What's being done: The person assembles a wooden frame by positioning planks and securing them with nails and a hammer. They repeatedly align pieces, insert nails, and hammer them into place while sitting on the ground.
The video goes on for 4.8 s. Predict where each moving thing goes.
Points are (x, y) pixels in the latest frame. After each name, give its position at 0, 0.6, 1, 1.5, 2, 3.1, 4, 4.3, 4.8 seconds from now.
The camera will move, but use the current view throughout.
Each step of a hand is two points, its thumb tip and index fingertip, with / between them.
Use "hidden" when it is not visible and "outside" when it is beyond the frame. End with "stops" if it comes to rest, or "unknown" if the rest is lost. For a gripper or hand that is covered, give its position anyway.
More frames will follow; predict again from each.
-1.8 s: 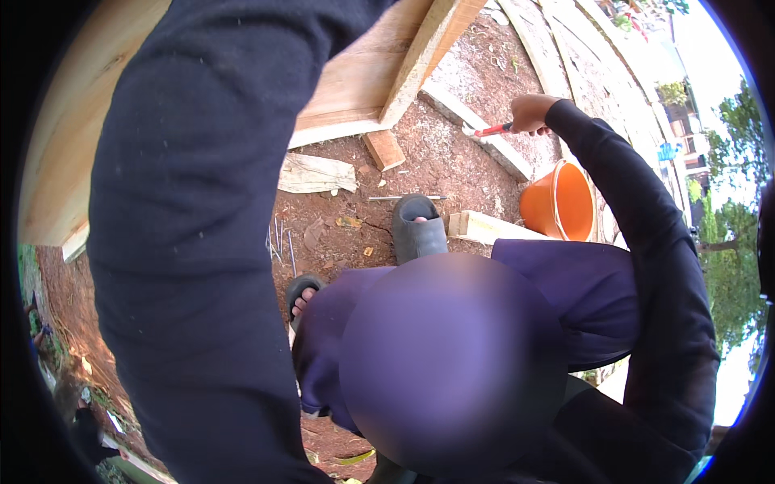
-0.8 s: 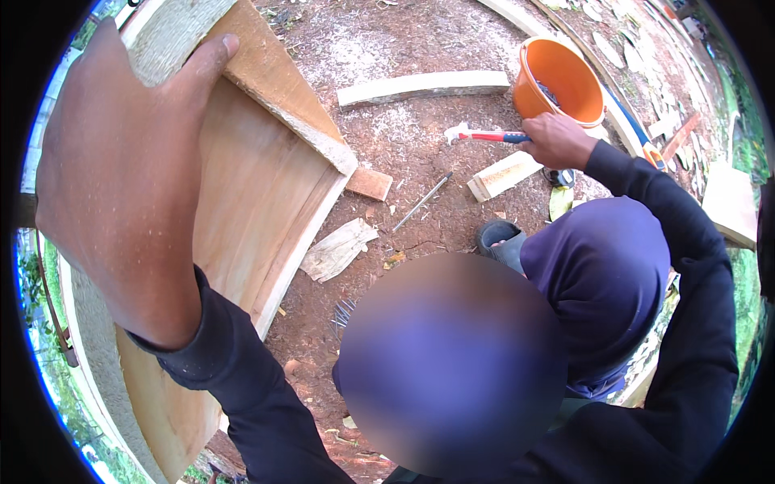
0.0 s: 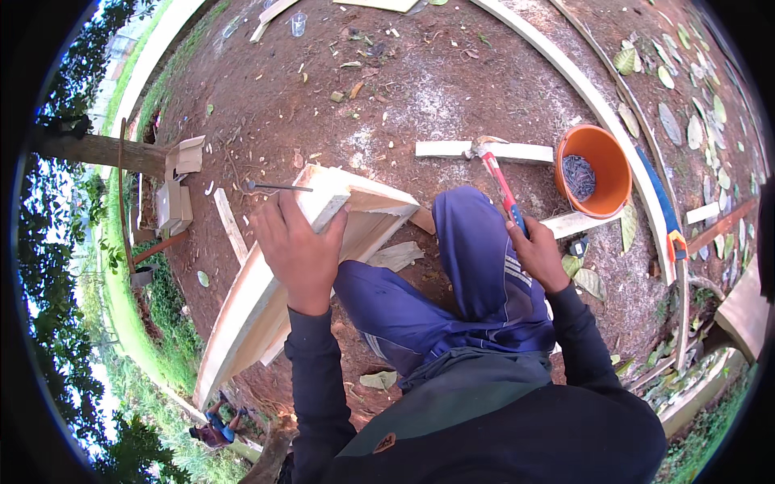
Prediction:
claw hammer with red and blue handle: (501, 188) (452, 191) (393, 152) (254, 91) (274, 55) hidden hidden (299, 153) (310, 250)
large wooden framed panel: (269, 296) (259, 316) (259, 323) (264, 318) stops
short wooden batten: (381, 198) (382, 207) (375, 213) (374, 213) (373, 213) (374, 211) (372, 210) (372, 210) (374, 220)
left hand: (340, 211)/(291, 193) (348, 209)/(297, 190) (356, 195)/(307, 178) (365, 191)/(315, 174) (363, 187)/(318, 175) (364, 189)/(316, 171) (357, 185)/(314, 169) (356, 182)/(313, 167) (353, 172)/(313, 167)
right hand: (510, 225)/(517, 234) (473, 245)/(472, 252) (461, 223)/(475, 190) (395, 207)/(463, 169) (427, 171)/(497, 147) unknown

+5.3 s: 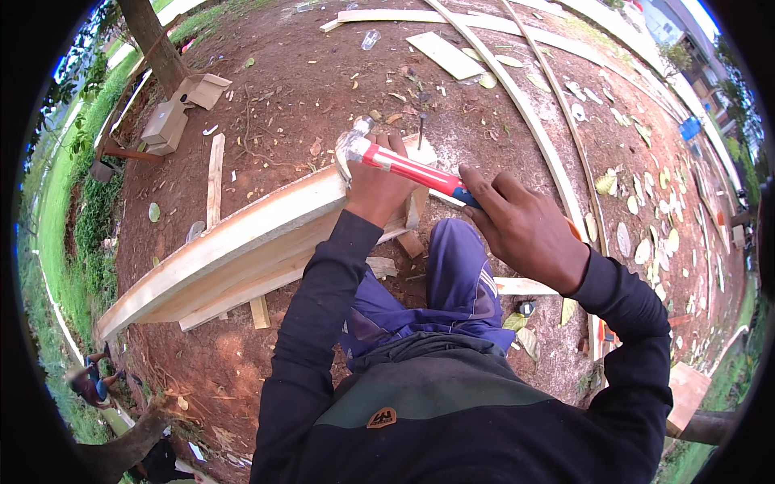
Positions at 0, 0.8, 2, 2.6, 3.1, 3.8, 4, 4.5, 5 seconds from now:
claw hammer with red and blue handle: (419, 173) (493, 132) (481, 125) (483, 131) (503, 94) (640, 19) (656, 30) (404, 206) (457, 160)
short wooden batten: (415, 206) (417, 200) (420, 196) (466, 187) stops
left hand: (423, 172)/(393, 149) (418, 177)/(391, 145) (407, 182)/(392, 137) (396, 189)/(393, 132) (375, 174)/(379, 136) (374, 166)/(374, 149) (373, 166)/(374, 150) (381, 162)/(376, 148) (384, 163)/(379, 147)
right hand: (476, 215)/(467, 173) (537, 177)/(556, 184) (516, 175)/(532, 180) (515, 180)/(532, 186) (550, 150)/(565, 162) (635, 59)/(620, 73) (630, 32)/(610, 44) (476, 214)/(495, 196) (508, 193)/(531, 184)

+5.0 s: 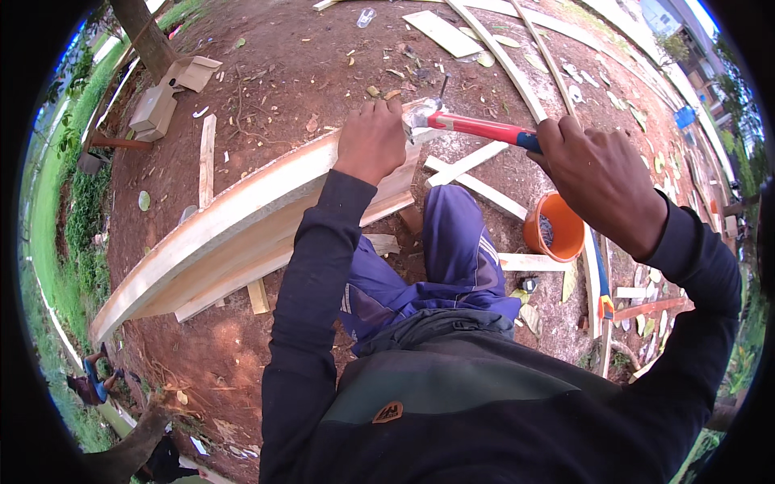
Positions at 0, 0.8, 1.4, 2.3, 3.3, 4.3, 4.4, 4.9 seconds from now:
claw hammer with red and blue handle: (482, 128) (701, 57) (660, 58) (657, 82) (503, 196) (492, 227) stops
large wooden framed panel: (254, 232) (262, 222) (262, 221) (262, 223) (267, 214) (358, 169) (360, 168) (310, 179)
short wooden batten: (467, 163) (467, 163) (467, 163) (467, 163) (467, 163) (460, 163) (456, 158) (417, 139)
left hand: (394, 134)/(389, 117) (382, 138)/(383, 120) (381, 140)/(381, 121) (380, 137)/(381, 120) (391, 145)/(401, 92) (375, 131)/(370, 84) (377, 130)/(373, 84) (395, 143)/(384, 93)
right hand: (533, 163)/(556, 155) (701, 36)/(668, 37) (643, 52)/(627, 66) (626, 48)/(613, 73) (513, 215)/(521, 218) (426, 163)/(431, 169) (429, 161)/(429, 160) (409, 181)/(416, 155)

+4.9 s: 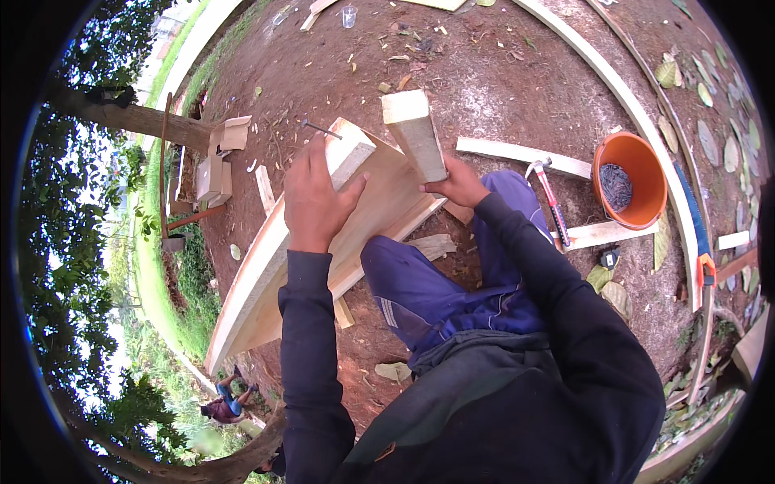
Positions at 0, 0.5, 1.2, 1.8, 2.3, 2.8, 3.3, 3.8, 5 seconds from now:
large wooden framed panel: (285, 254) (278, 284) (284, 294) (280, 290) (282, 282) (294, 266) (349, 242) stops
short wooden batten: (417, 137) (426, 157) (443, 147) (418, 154) (408, 176) (397, 181) (398, 184) (389, 189) (385, 182)
left hand: (361, 175)/(320, 136) (391, 188)/(331, 141) (391, 186)/(333, 143) (391, 185)/(331, 140) (382, 184)/(328, 146) (383, 185)/(335, 168) (374, 186)/(327, 161) (368, 187)/(323, 153) (368, 186)/(323, 160)
right hand: (422, 187)/(425, 153) (426, 198)/(422, 171) (429, 186)/(440, 153) (433, 194)/(430, 154) (428, 201)/(420, 160) (419, 206)/(424, 174) (423, 203)/(426, 173) (416, 205)/(418, 174) (412, 198)/(416, 167)

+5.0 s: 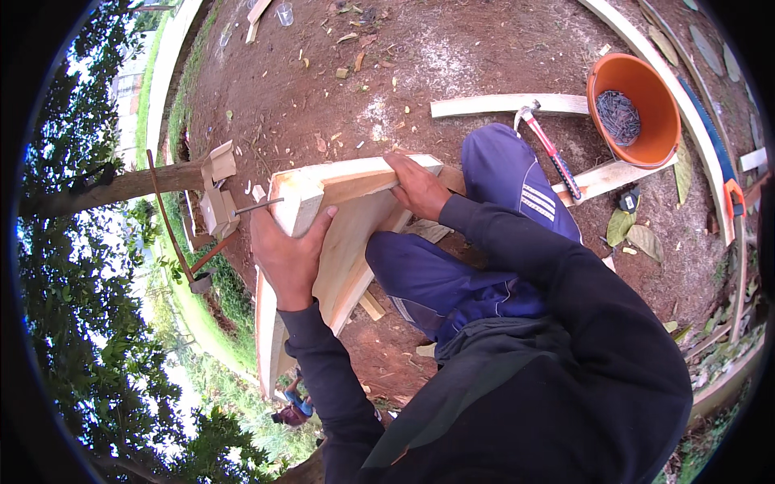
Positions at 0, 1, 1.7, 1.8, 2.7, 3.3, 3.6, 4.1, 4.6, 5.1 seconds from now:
claw hammer with red and blue handle: (549, 149) (549, 149) (549, 149) (549, 149) (549, 149) (549, 149) (549, 149) (546, 139) (547, 135) (388, 118)
large wooden framed panel: (327, 266) (329, 264) (329, 270) (329, 270) (330, 266) (329, 268) (331, 266) (306, 272) (291, 319) (299, 317)
short wooden batten: (363, 179) (361, 179) (361, 184) (361, 184) (362, 181) (365, 178) (364, 180) (369, 178) (368, 192) (370, 202)
left hand: (330, 209)/(277, 199) (324, 207)/(265, 185) (328, 209)/(273, 199) (329, 208)/(274, 199) (326, 207)/(271, 195) (330, 205)/(280, 209) (327, 206)/(274, 207) (331, 199)/(280, 205) (340, 195)/(288, 201) (350, 189)/(295, 194)
right hand: (395, 189)/(388, 156) (394, 188)/(386, 159) (394, 193)/(385, 164) (394, 193)/(385, 163) (394, 189)/(386, 159) (397, 188)/(388, 157) (397, 192)/(388, 158) (549, 161)/(559, 150) (553, 152)/(561, 148) (479, 142)/(481, 115)

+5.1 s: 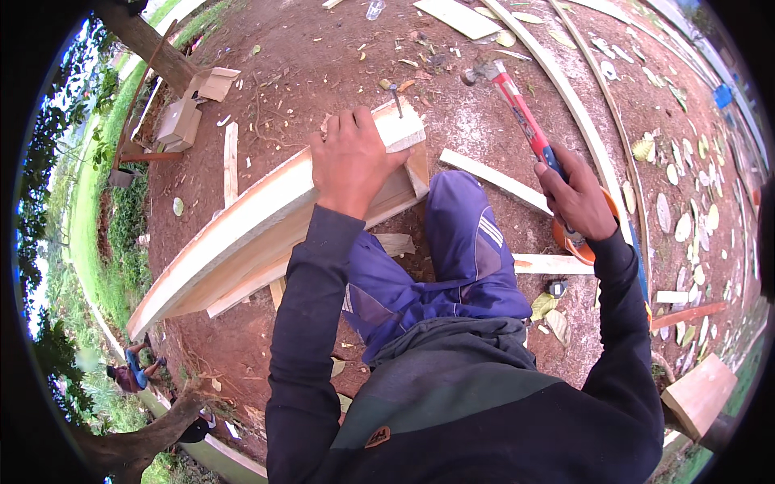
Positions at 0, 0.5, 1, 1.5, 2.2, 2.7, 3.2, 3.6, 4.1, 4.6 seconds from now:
claw hammer with red and blue handle: (524, 119) (469, 82) (474, 83) (500, 54) (703, 64) (595, 58) (463, 116) (634, 40) (468, 75) (452, 109)
large wooden framed panel: (266, 236) (263, 241) (261, 241) (262, 242) (261, 234) (258, 235) (254, 235) (250, 232) (252, 235) (251, 239)
left hand: (406, 151)/(362, 123) (409, 150)/(367, 121) (410, 145)/(367, 116) (411, 143)/(366, 114) (408, 137)/(364, 108) (408, 137)/(365, 110) (406, 130)/(361, 102) (367, 138)/(335, 108) (358, 131)/(337, 111) (359, 134)/(341, 114)
right hand: (537, 167)/(535, 157) (529, 144)/(549, 141) (522, 126)/(555, 134) (544, 106)/(569, 118) unknown

